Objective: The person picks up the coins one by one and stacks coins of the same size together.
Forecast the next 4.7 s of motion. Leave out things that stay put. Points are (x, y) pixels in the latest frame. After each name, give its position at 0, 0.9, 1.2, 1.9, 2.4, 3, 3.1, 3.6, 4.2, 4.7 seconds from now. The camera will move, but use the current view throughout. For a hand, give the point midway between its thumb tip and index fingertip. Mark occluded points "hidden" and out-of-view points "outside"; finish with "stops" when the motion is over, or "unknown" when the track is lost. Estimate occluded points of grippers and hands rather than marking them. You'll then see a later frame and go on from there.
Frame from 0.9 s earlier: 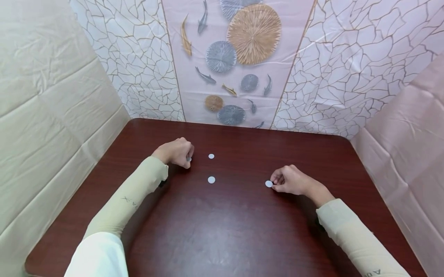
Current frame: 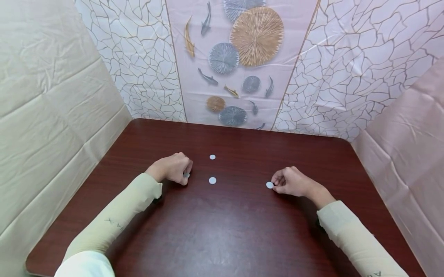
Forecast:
right hand: (278, 186) (278, 186) (277, 181) (239, 159) (221, 156) (216, 157) (216, 158) (216, 158) (217, 158) (215, 161)

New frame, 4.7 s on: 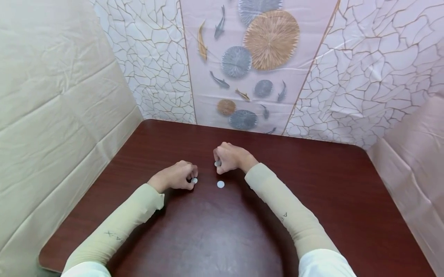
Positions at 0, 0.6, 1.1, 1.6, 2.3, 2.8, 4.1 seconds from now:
small silver coin: (217, 164) (206, 174) (198, 180) (197, 179) stops
right hand: (224, 165) (213, 175) (207, 181) (205, 181) stops

